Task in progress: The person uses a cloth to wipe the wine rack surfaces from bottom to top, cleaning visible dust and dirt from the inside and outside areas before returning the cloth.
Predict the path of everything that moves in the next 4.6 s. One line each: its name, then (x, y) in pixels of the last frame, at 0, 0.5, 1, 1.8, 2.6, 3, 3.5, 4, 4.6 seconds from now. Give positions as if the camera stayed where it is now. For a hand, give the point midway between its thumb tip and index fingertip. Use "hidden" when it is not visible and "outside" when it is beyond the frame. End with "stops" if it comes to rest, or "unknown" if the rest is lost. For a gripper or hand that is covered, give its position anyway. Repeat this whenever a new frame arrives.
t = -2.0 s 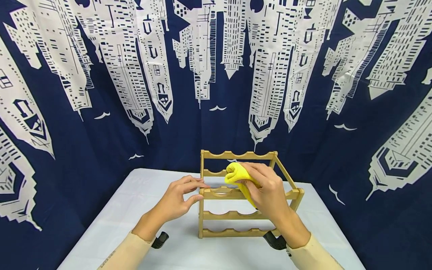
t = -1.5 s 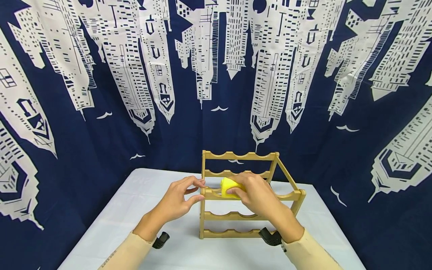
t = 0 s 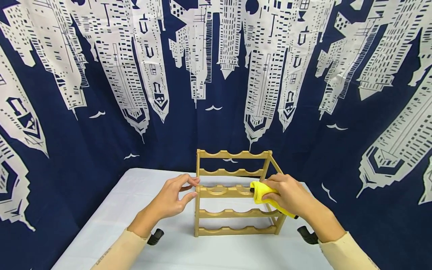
wooden wine rack: (240, 191) (240, 191) (240, 191) (240, 191) (240, 191) (240, 190) (230, 190) (221, 191) (221, 193)
yellow cloth: (266, 196) (277, 194) (261, 197) (214, 197) (218, 195) (232, 189) (266, 182) (281, 186) (284, 193)
left hand: (201, 191) (201, 191) (202, 192) (201, 192) (204, 191) (208, 191) (193, 186) (179, 177) (246, 195)
right hand: (266, 193) (275, 192) (256, 192) (209, 193) (214, 188) (232, 179) (267, 172) (282, 172) (287, 179)

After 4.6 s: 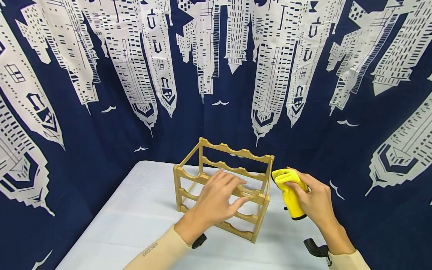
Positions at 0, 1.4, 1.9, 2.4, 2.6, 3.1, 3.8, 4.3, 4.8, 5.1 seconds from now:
wooden wine rack: (226, 187) (218, 182) (213, 180) stops
yellow cloth: (290, 190) (278, 208) (262, 213) (233, 217) (219, 215) (195, 213) (196, 225) (194, 213) (199, 228) (207, 228)
left hand: (251, 191) (236, 199) (212, 197) (198, 194) (197, 193) stops
right hand: (293, 176) (281, 197) (265, 205) (233, 212) (220, 208) (197, 204) (196, 215) (197, 204) (199, 224) (206, 227)

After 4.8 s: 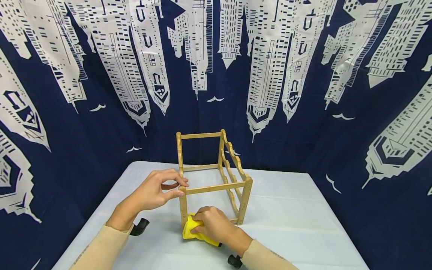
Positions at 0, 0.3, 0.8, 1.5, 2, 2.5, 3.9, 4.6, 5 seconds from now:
yellow cloth: (196, 229) (204, 228) (223, 221) (201, 229) (213, 214) (241, 176) (226, 187) (201, 192) (233, 182)
right hand: (196, 225) (203, 227) (222, 224) (197, 226) (214, 208) (244, 170) (217, 190) (199, 193) (230, 189)

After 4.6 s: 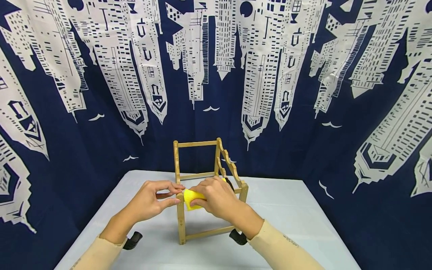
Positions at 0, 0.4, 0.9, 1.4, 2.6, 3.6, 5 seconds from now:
yellow cloth: (198, 197) (229, 187) (239, 182) (258, 187) (241, 204) (237, 230) (251, 188)
right hand: (196, 198) (226, 194) (238, 187) (265, 177) (248, 192) (241, 220) (264, 181)

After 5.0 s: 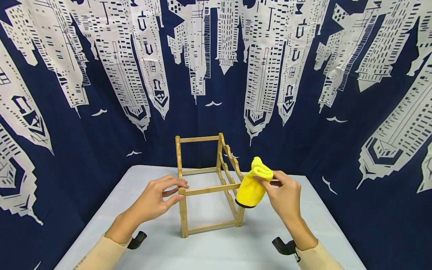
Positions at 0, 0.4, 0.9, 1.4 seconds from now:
yellow cloth: (253, 184) (273, 189) (285, 207) (281, 217)
right hand: (266, 177) (283, 179) (287, 203) (281, 222)

